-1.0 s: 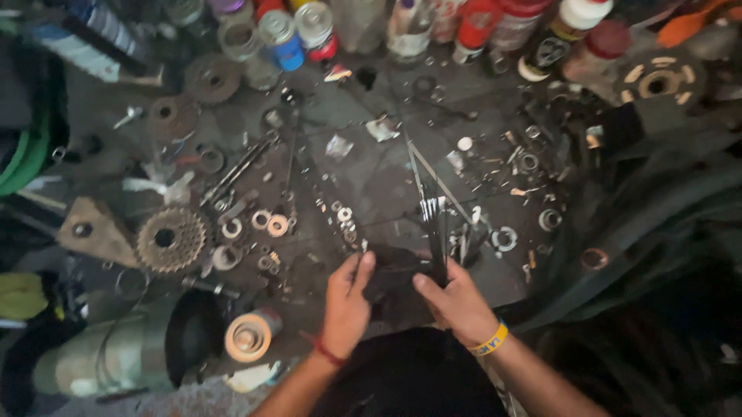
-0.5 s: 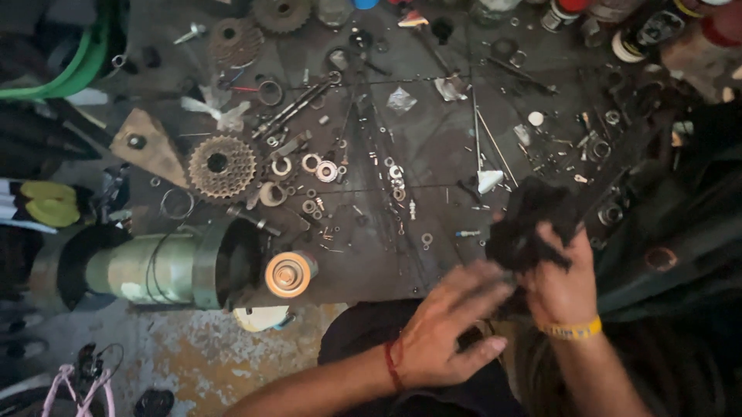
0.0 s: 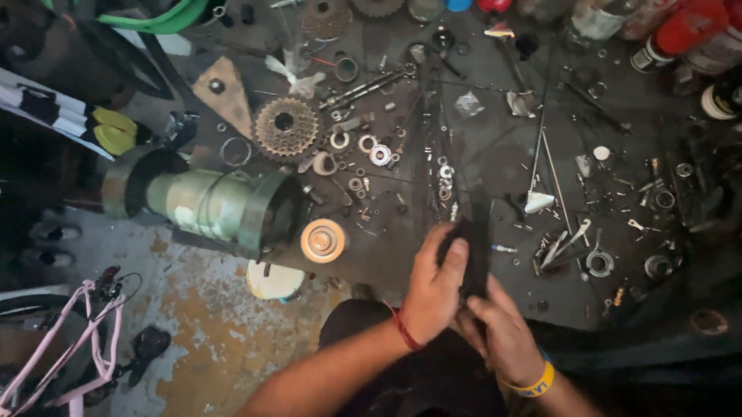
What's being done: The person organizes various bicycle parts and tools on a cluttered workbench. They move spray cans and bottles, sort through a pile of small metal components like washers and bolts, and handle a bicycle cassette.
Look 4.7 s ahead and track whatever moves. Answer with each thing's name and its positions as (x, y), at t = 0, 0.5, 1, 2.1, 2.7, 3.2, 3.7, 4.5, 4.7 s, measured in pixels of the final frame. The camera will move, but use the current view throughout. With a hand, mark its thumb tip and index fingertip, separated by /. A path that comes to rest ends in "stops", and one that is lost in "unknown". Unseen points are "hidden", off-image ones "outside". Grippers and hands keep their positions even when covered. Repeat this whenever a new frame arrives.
black rag: (466, 257) (487, 284) (445, 222) stops
bundle of black spokes: (479, 237) (565, 279) (496, 230) (377, 83) (420, 96) (425, 94) (426, 105) (464, 125) (460, 125)
large tan sprocket cassette: (285, 126) (285, 126) (285, 126) (353, 82) (387, 97) (391, 83) (408, 103) (428, 119) (428, 116)
small rusty sprocket cassette: (326, 17) (326, 17) (326, 17) (326, 17) (328, 11) outside (395, 73) (428, 100) (423, 100)
dark sprocket cassette: (377, 5) (377, 5) (377, 5) (377, 5) (377, 5) (377, 5) (377, 5) outside (403, 37)
left hand: (458, 241)/(466, 232) (428, 332)/(440, 285) (359, 214)/(349, 203) (325, 60)/(326, 26) (328, 30)/outside (336, 4)/outside (374, 94)/(397, 45) outside outside/(402, 7)
right hand: (472, 299)/(455, 273) (498, 277)/(512, 279) (453, 251)/(461, 235) (359, 59)/(366, 87) (407, 85)/(405, 110) (413, 75)/(411, 94) (427, 88)/(403, 98) (461, 116)/(434, 120) (460, 113)/(432, 117)

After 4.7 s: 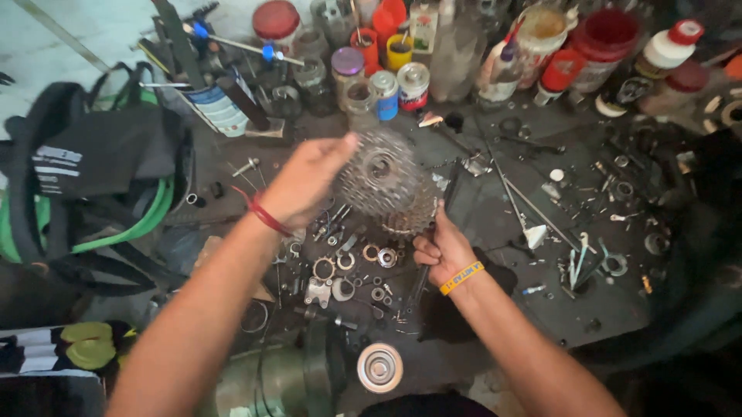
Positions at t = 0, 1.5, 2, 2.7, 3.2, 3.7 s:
bundle of black spokes: (444, 208) outside outside outside (550, 359) hidden
large tan sprocket cassette: (408, 208) outside outside outside (538, 354) hidden
small rusty sprocket cassette: (403, 202) outside outside (525, 411) (528, 347) hidden
dark sprocket cassette: (379, 171) outside outside (516, 405) (524, 343) hidden
left hand: (351, 134)/(365, 148) outside outside (516, 389)/(496, 387) (518, 336)/(521, 337) (533, 341)/(532, 328)
right hand: (440, 199)/(418, 212) outside outside outside (539, 363)/(538, 361) (529, 364)/(543, 353)

